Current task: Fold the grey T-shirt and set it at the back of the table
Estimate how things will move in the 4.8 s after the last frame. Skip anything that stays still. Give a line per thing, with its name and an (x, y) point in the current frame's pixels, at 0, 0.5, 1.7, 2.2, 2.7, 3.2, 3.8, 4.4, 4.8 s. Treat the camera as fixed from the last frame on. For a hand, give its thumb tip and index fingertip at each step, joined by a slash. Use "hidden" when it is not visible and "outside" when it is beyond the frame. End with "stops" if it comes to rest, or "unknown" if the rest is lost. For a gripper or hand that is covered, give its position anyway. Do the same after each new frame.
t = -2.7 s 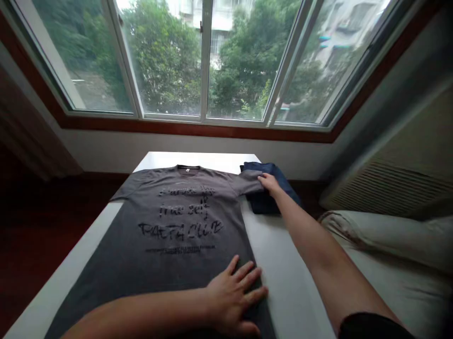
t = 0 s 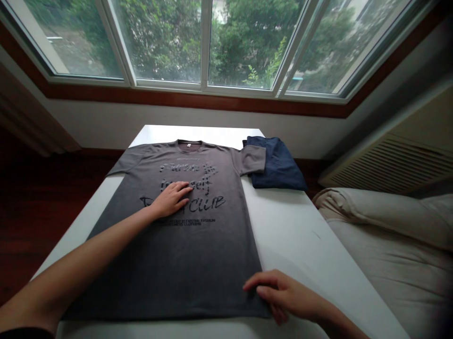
left hand: (188, 200)/(194, 190) (178, 195)/(183, 186) (157, 151)/(152, 146) (157, 169)/(155, 161) (155, 184)/(149, 173) (164, 175)/(162, 165) (179, 169)/(178, 162) (185, 191)/(183, 177) (148, 190)/(142, 181)
right hand: (255, 291)/(246, 296) (269, 305)/(266, 315) (215, 153)/(220, 147) (211, 164)/(215, 155) (203, 176)/(205, 165) (201, 179)/(205, 167) (199, 171)/(199, 164) (191, 190)/(192, 178) (213, 191)/(217, 180)

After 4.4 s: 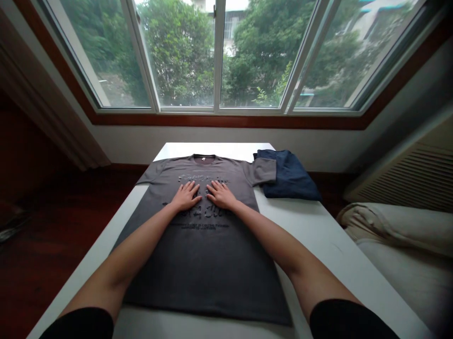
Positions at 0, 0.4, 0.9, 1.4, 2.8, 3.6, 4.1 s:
left hand: (200, 198)/(199, 187) (170, 196)/(165, 189) (177, 204)/(173, 193) (173, 204)/(169, 194) (209, 238)/(213, 221) (256, 334)/(277, 317) outside/(277, 318)
right hand: (206, 197)/(207, 187) (226, 198)/(229, 189) (222, 202)/(225, 191) (234, 196)/(237, 187) (268, 180)/(272, 174) (262, 160)/(268, 149) (236, 164)/(239, 156)

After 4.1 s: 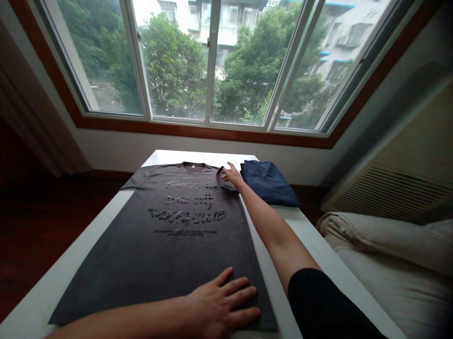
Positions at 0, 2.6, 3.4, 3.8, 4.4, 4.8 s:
grey printed T-shirt: (184, 234) (197, 235) stops
left hand: outside/(263, 314) (268, 313)/(274, 312) (251, 314)/(266, 313) (258, 337)/(275, 323) (252, 323)/(259, 285) (189, 224)/(188, 211)
right hand: (225, 170)/(228, 163) (228, 178)/(233, 175) (219, 189)/(220, 183) (218, 202)/(218, 192) (231, 204)/(232, 196) (232, 205)/(232, 196)

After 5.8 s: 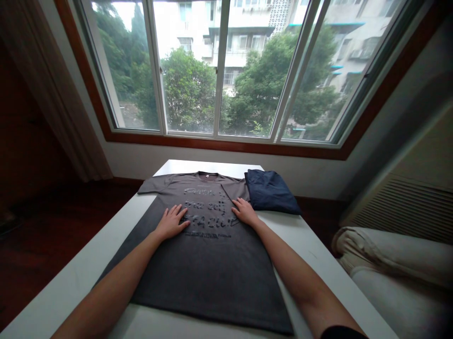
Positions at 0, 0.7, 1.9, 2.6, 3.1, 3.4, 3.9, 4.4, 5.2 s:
right hand: (233, 209)/(233, 201) (233, 206)/(231, 206) (234, 203)/(231, 205) (233, 208)/(230, 207) (224, 194)/(226, 193) (224, 186)/(226, 185) (228, 180)/(231, 180) (230, 185)/(234, 182) (230, 186)/(232, 183)

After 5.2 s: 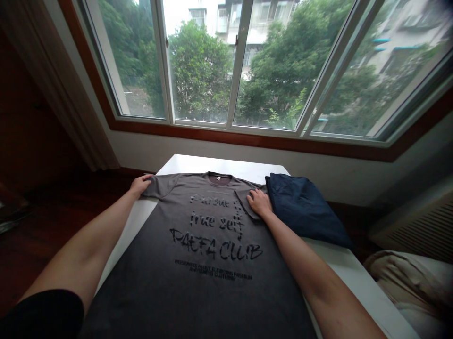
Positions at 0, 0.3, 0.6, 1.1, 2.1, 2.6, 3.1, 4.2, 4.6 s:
grey printed T-shirt: (211, 258) (212, 257) (212, 257) (212, 255) (210, 254) (209, 257) (210, 257) (192, 258) (192, 259)
right hand: (249, 196)/(250, 192) (249, 196)/(250, 192) (249, 196)/(250, 192) (242, 196)/(245, 190) (260, 187)/(260, 185) (258, 189)/(259, 184) (253, 181)/(255, 182) (222, 175)/(221, 176) (219, 186)/(222, 182)

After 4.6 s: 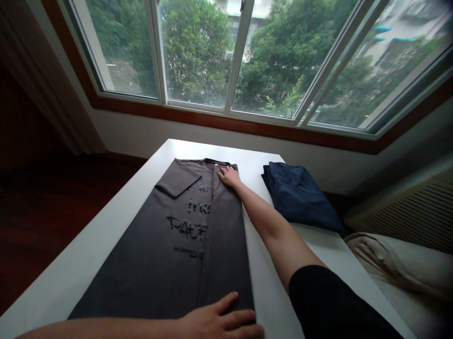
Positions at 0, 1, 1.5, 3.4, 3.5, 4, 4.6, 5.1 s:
grey printed T-shirt: (191, 243) (191, 243) (191, 243) (201, 250) (198, 253) (207, 255) stops
right hand: (218, 173)/(221, 169) (212, 182)/(215, 174) (212, 181)/(216, 174) (165, 171)/(168, 167) unknown

